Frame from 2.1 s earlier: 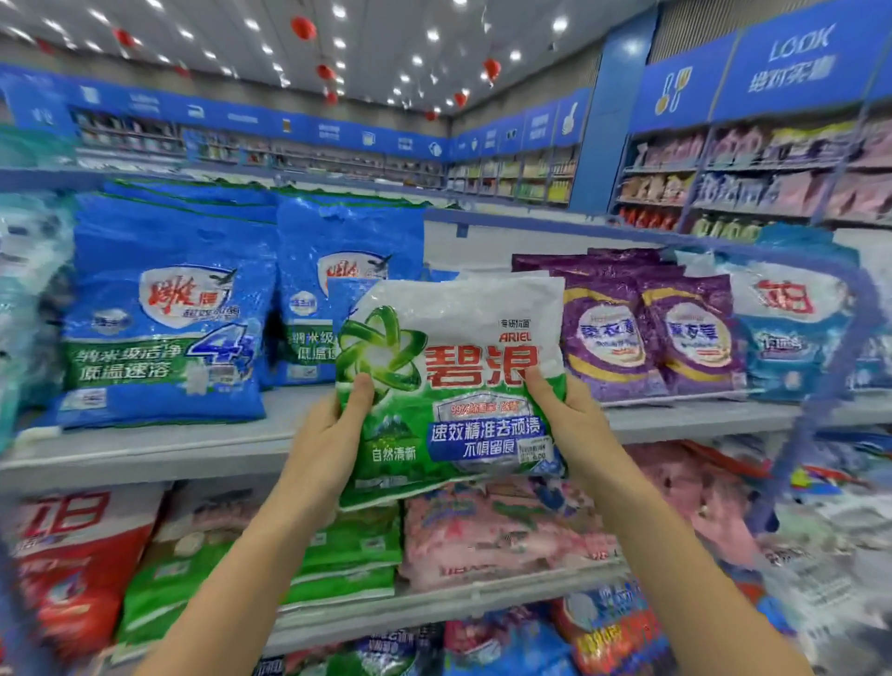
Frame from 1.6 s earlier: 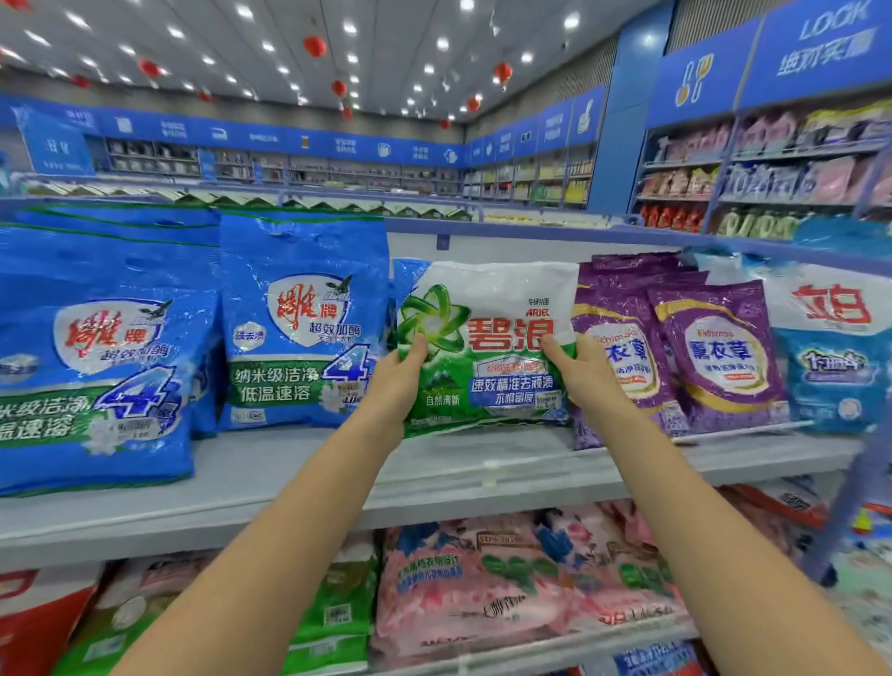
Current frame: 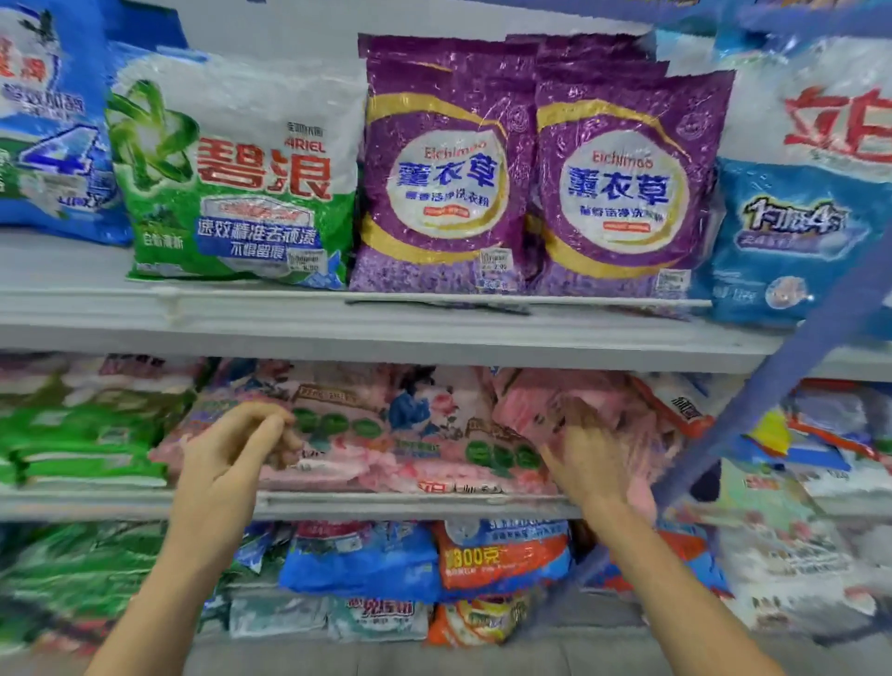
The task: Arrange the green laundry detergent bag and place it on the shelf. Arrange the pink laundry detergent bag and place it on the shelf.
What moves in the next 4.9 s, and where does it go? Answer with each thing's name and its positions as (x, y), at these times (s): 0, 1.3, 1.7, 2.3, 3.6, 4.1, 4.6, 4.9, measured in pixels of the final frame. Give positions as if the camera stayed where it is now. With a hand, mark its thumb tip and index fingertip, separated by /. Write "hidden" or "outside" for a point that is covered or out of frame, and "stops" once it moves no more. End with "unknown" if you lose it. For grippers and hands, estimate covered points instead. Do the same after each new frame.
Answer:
pink floral detergent bag: (578, 425) (521, 509) (497, 478) (471, 443) (480, 436) (528, 434) stops
orange OMO detergent bag: (697, 404) (697, 404) (697, 404) (697, 404) (697, 404) (678, 428) (713, 410) (775, 414)
left hand: (280, 422)/(302, 431) (415, 503)/(456, 512) unknown
right hand: (542, 442)/(567, 415) (526, 419)/(522, 438) unknown

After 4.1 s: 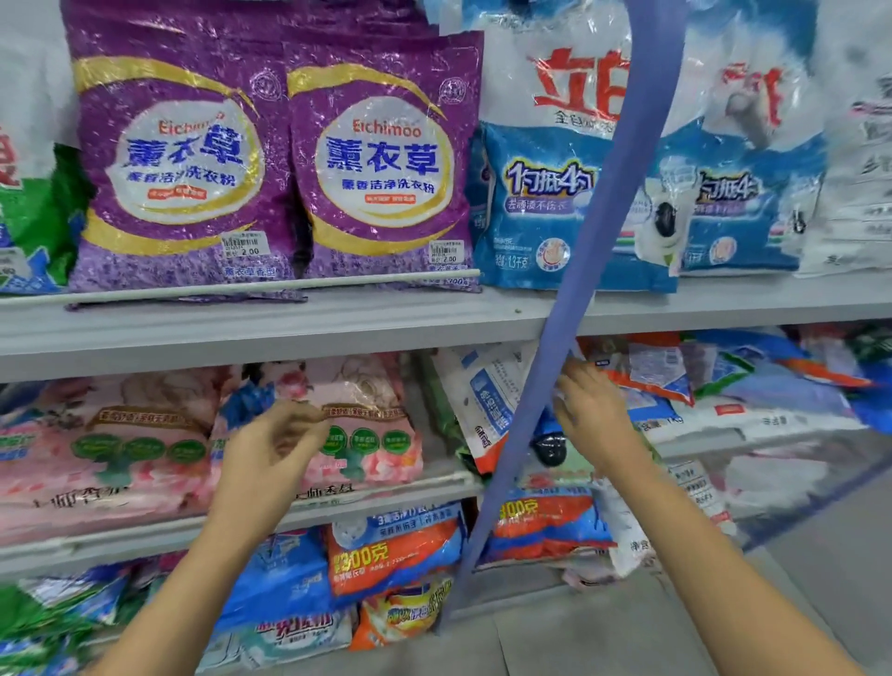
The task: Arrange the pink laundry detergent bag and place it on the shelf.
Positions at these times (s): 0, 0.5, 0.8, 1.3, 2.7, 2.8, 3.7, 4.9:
orange OMO detergent bag: (509, 397) (541, 376) (586, 372) (704, 404) (83, 486) outside hidden hidden
left hand: (330, 426)/(330, 418) (399, 482)/(398, 470) (428, 488)/(429, 479) (671, 481)/(586, 419) outside unknown
right hand: (563, 413)/(554, 385) (527, 374)/(526, 361) (615, 348)/(611, 361) (752, 349)/(765, 352) (320, 95)/(261, 192) outside unknown

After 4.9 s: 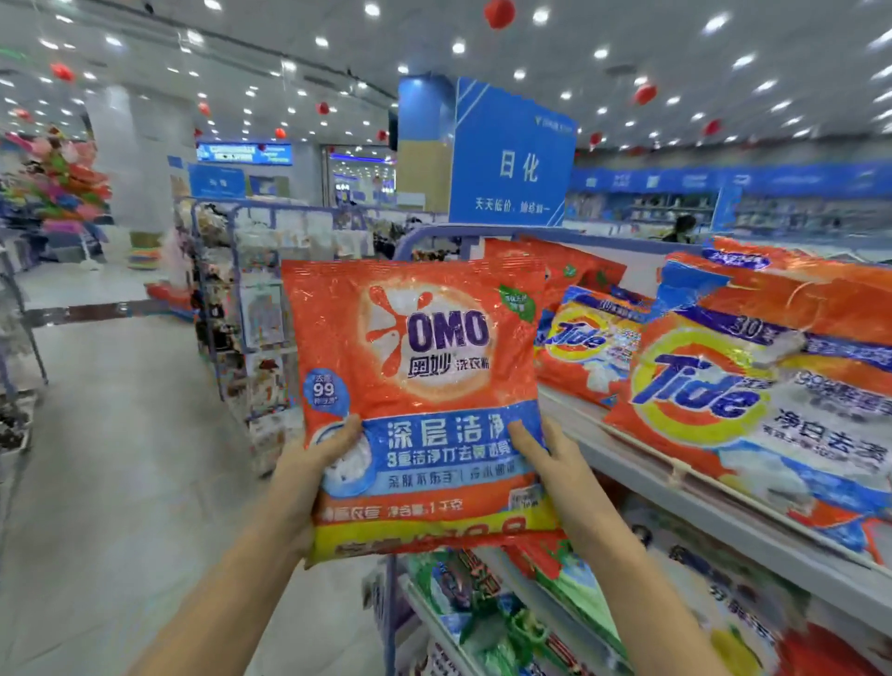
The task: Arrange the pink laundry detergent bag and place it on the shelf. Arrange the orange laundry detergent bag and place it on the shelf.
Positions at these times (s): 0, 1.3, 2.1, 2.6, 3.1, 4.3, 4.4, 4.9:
orange OMO detergent bag: (421, 404) (479, 295) (446, 281) hidden hidden hidden hidden hidden
left hand: (371, 425)/(376, 420) (462, 288)/(462, 297) (453, 318)/(458, 300) unknown
right hand: (504, 424)/(503, 395) (511, 311)/(542, 322) (528, 347)/(529, 341) unknown

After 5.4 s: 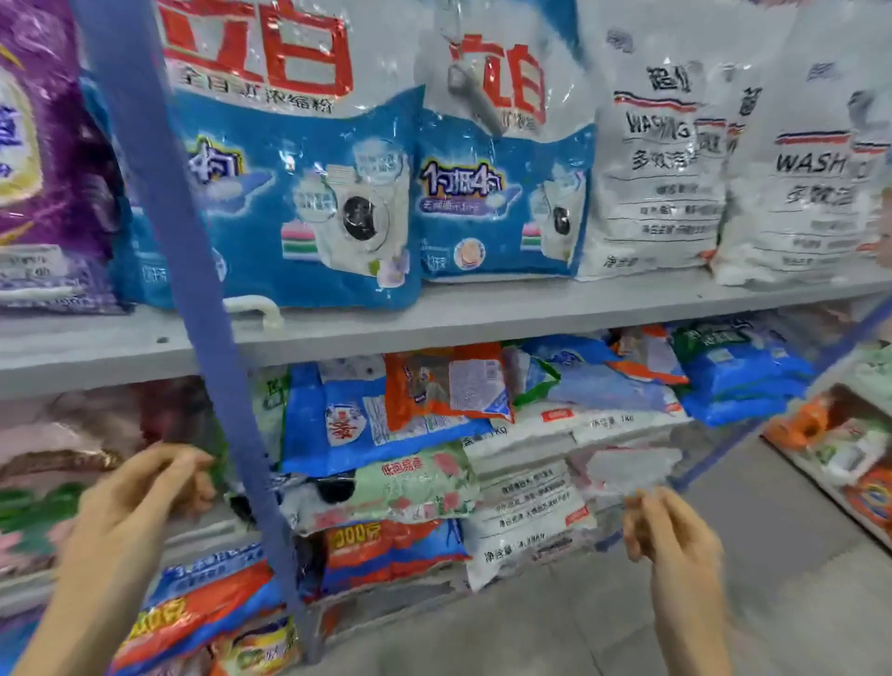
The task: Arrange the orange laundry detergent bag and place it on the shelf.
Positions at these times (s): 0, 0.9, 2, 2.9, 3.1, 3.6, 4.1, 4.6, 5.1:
orange Tide detergent bag: (446, 386) (455, 369) (465, 465) (448, 477) (426, 473) (280, 580) hidden hidden hidden
left hand: (191, 458)/(212, 468) (235, 509)/(270, 524) (421, 451)/(412, 453) (407, 476)/(379, 467) (385, 474)/(355, 466) (209, 594)/(179, 602) unknown
right hand: (642, 489)/(622, 510) (432, 377)/(429, 364) (548, 384)/(528, 415) (538, 370)/(523, 406) (503, 370)/(495, 390) (86, 486)/(122, 490) unknown

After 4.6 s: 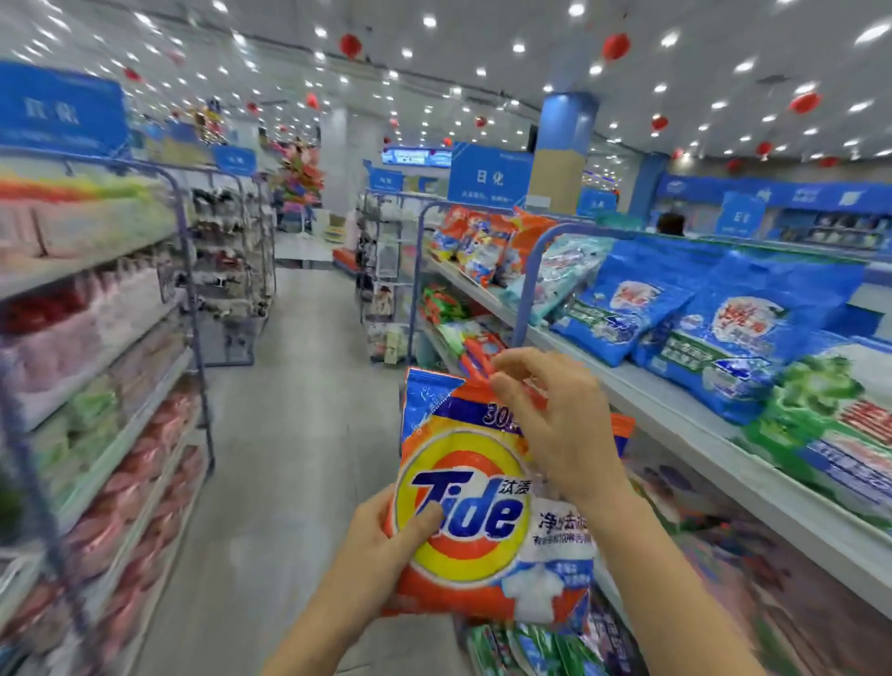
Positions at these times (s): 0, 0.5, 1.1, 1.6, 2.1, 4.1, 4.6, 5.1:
orange Tide detergent bag: (502, 499) (376, 341) (396, 276) (404, 247) (435, 240) hidden hidden hidden
left hand: (443, 514)/(444, 497) (338, 335)/(343, 346) (382, 277)/(376, 288) (386, 237)/(394, 250) (421, 236)/(429, 238) unknown
right hand: (490, 371)/(490, 370) (416, 344)/(416, 341) (418, 276)/(414, 274) (417, 247)/(432, 241) (436, 238)/(459, 234) unknown

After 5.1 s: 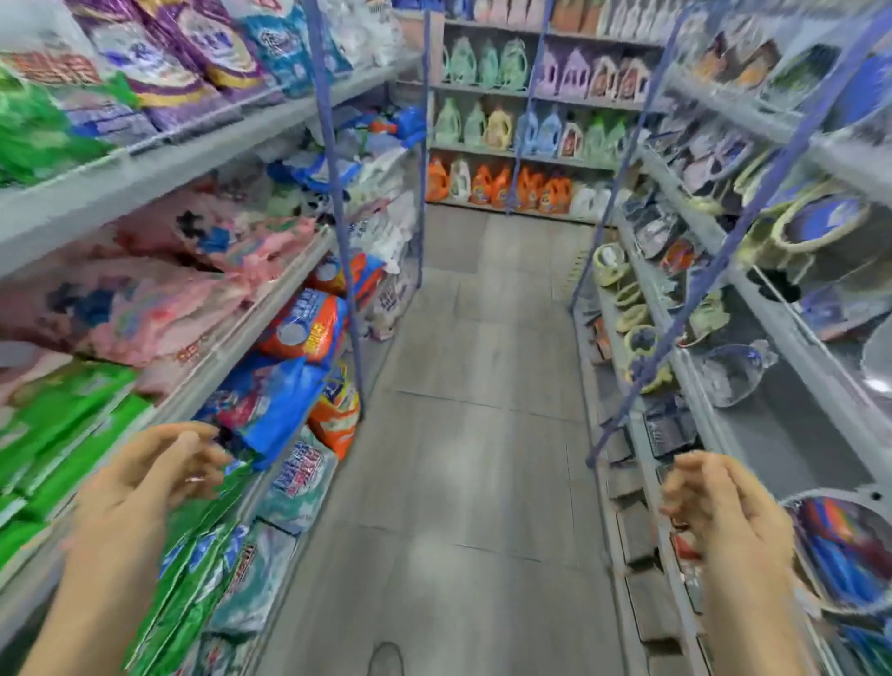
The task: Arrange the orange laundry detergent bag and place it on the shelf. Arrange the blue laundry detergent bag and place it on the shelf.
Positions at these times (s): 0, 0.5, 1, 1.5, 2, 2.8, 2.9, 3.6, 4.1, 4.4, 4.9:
blue Diao detergent bag: (314, 171) (314, 171) (314, 171) (314, 171) (314, 171) (319, 178) (322, 172) (349, 145) (366, 151) (366, 139) (370, 119)
left hand: (190, 432)/(217, 436) (357, 229)/(371, 230) (389, 173)/(401, 172) (358, 138)/(367, 141) (345, 143)/(351, 140) (358, 144)/(361, 148) (357, 148)/(361, 151) (369, 154)/(371, 162) (374, 133)/(366, 148) (373, 111)/(361, 144) (371, 122)/(368, 135)
right hand: (705, 458)/(673, 466) (621, 275)/(602, 275) (582, 169)/(571, 171) (502, 124)/(495, 127) (382, 132)/(383, 132) (339, 167)/(333, 165) (337, 151)/(332, 156) (369, 112)/(372, 120) (376, 125)/(365, 130) (373, 113)/(374, 115) (386, 63)/(372, 77)

